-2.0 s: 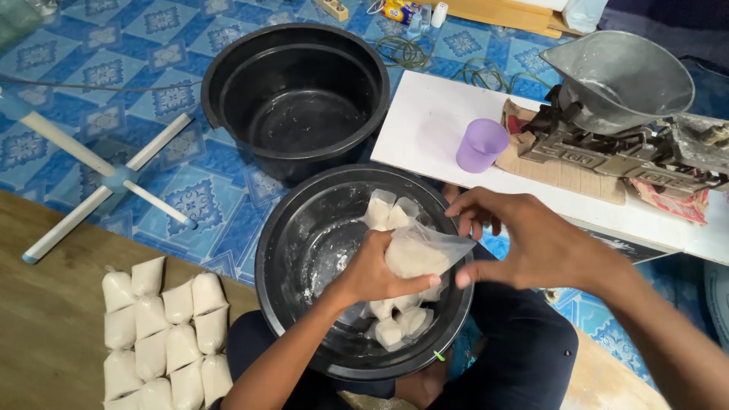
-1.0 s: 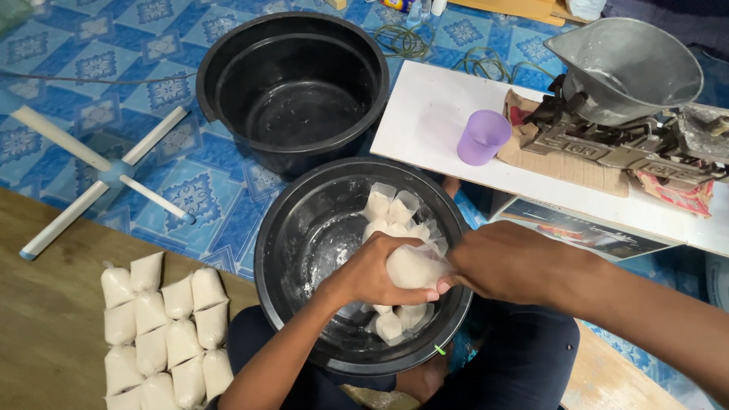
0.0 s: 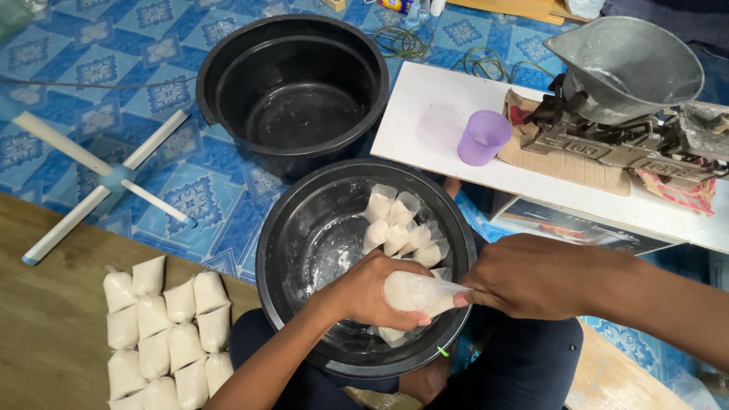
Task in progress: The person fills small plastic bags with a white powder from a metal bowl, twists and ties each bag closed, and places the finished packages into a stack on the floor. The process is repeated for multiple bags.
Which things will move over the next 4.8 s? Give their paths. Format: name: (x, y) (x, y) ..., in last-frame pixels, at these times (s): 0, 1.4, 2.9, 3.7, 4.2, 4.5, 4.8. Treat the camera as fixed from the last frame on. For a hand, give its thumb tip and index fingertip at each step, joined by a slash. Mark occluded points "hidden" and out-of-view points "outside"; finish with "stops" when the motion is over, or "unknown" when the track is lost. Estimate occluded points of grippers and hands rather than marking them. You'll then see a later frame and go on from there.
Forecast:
small clear plastic bag of white powder: (416, 293) (448, 262) (439, 281) (439, 283) (441, 308) (445, 308) (448, 310)
left hand: (422, 323)/(429, 287) (449, 244)/(446, 247) (449, 258)/(442, 262) (459, 291)/(448, 253) (458, 299)/(453, 300) (462, 299)/(461, 302) (464, 303)/(475, 288)
right hand: (455, 306)/(512, 299) (474, 261)/(498, 274) (442, 270)/(472, 274) (432, 267)/(486, 278) (442, 290)/(496, 276) (458, 285)/(501, 277) (463, 287)/(508, 280)

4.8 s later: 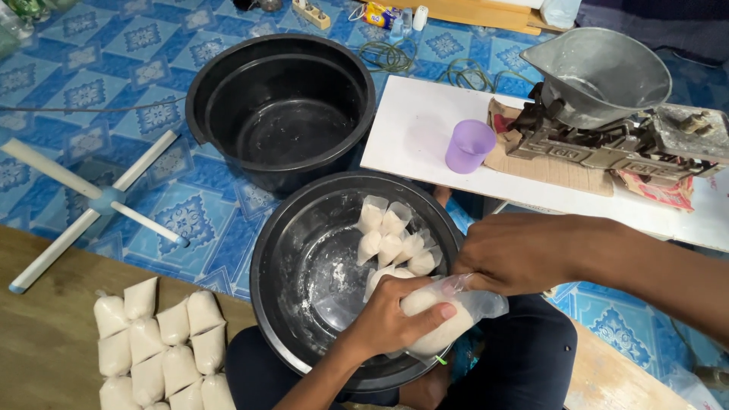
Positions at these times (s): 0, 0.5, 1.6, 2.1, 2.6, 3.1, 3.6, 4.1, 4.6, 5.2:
small clear plastic bag of white powder: (439, 317) (428, 303) (428, 279) (429, 280) (427, 271) (456, 252) (460, 254) (463, 252) (453, 264) (440, 271)
left hand: (453, 309)/(463, 294) (444, 288)/(429, 300) (431, 269)/(436, 262) (434, 277)/(435, 276) (411, 246)/(437, 243) (450, 272)/(438, 212) (437, 236)/(440, 233) (466, 271)/(449, 204) (424, 268)/(413, 260) (408, 265)/(405, 269)
right hand: (451, 294)/(495, 284) (435, 279)/(473, 273) (447, 268)/(448, 239) (453, 251)/(454, 257) (447, 247)/(448, 248) (464, 228)/(465, 231) (477, 227)/(477, 229) (465, 227)/(467, 226) (463, 245)/(464, 244) (466, 262)/(461, 255)

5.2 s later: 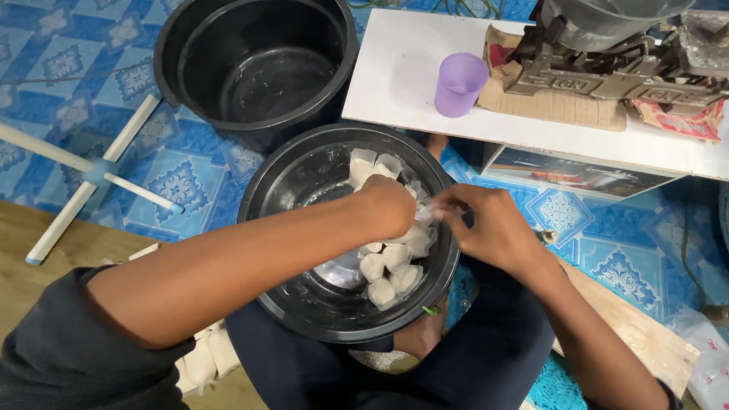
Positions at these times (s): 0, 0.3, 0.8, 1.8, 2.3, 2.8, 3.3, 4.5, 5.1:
small clear plastic bag of white powder: (418, 224) (417, 230) (410, 236) (423, 261) (427, 263) (414, 291) (416, 289) (444, 240) (548, 257)
left hand: (389, 219)/(388, 223) (396, 225)/(393, 223) (395, 233)/(395, 231) (411, 258)/(401, 261) (401, 270)/(397, 267) (412, 293)/(390, 295) (411, 282)/(393, 288) (439, 223)/(427, 231) unknown
right hand: (439, 214)/(435, 207) (415, 256)/(422, 201) (433, 244)/(432, 251) (443, 258)/(448, 264) (449, 264)/(463, 273) (416, 286)/(456, 300) (430, 281)/(454, 293) (433, 261)/(438, 279) (495, 261)/(463, 247)

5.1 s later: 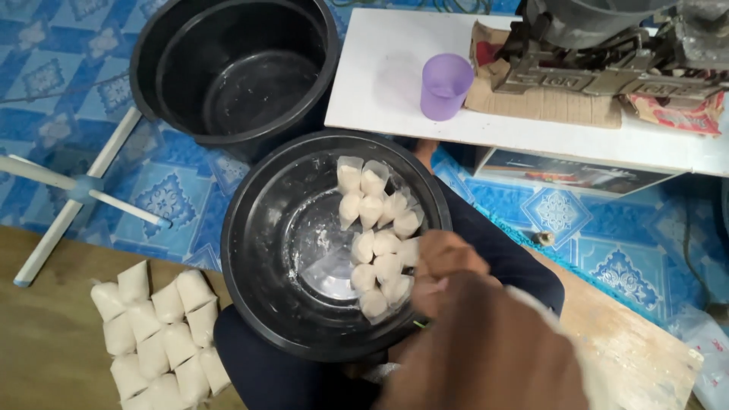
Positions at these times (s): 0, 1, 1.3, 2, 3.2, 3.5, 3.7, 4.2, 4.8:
small clear plastic bag of white powder: (535, 310) (419, 224) (418, 221) (414, 224) (550, 235) (608, 240) (564, 361) (409, 250) (421, 251)
right hand: (478, 316)/(444, 294) (438, 223)/(470, 220) (445, 212)/(459, 215) (441, 214)/(452, 217) (448, 223)/(453, 239) (491, 260)/(477, 273) (480, 300)/(480, 293) (439, 255)/(470, 245) (447, 234)/(467, 246)

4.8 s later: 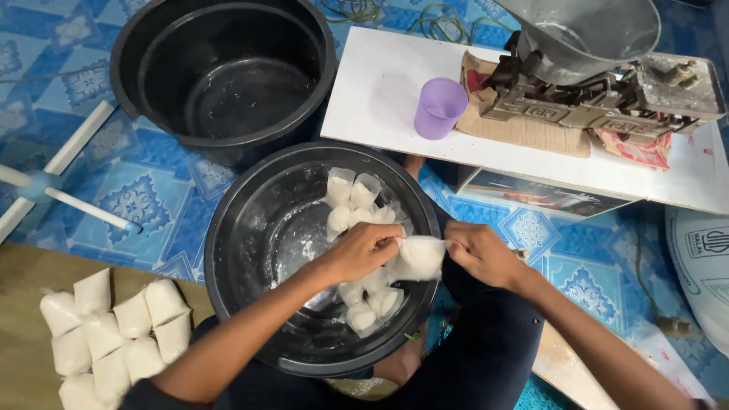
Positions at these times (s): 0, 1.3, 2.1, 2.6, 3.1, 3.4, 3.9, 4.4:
small clear plastic bag of white powder: (419, 257) (427, 220) (433, 223) (434, 223) (436, 226) (432, 226) (435, 226) (439, 224)
left hand: (391, 240)/(405, 244) (421, 211)/(431, 211) (430, 215)/(431, 214) (434, 216)/(438, 205) (433, 219)/(433, 218) (429, 219)/(430, 217) (430, 218)/(433, 221) (442, 217)/(439, 223)
right hand: (445, 241)/(463, 254) (442, 214)/(432, 206) (437, 209)/(440, 208) (434, 216)/(438, 212) (436, 215)/(435, 212) (435, 220)/(433, 212) (434, 209)/(433, 208) (437, 210)/(435, 208)

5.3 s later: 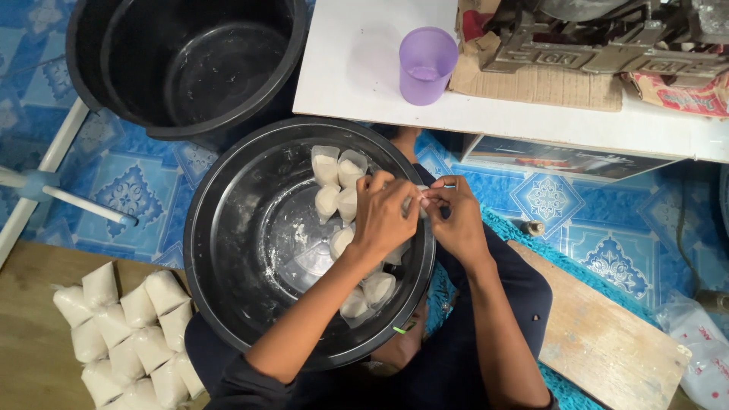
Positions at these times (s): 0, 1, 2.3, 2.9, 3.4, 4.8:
left hand: (416, 195)/(416, 199) (417, 193)/(420, 193) (417, 185)/(414, 189) (415, 180)/(413, 187) (428, 220)/(425, 193) (407, 202)/(406, 212)
right hand: (424, 201)/(424, 195) (419, 200)/(432, 208) (422, 208)/(428, 214) (431, 217)/(443, 230) (438, 216)/(447, 231) (427, 226)/(435, 238)

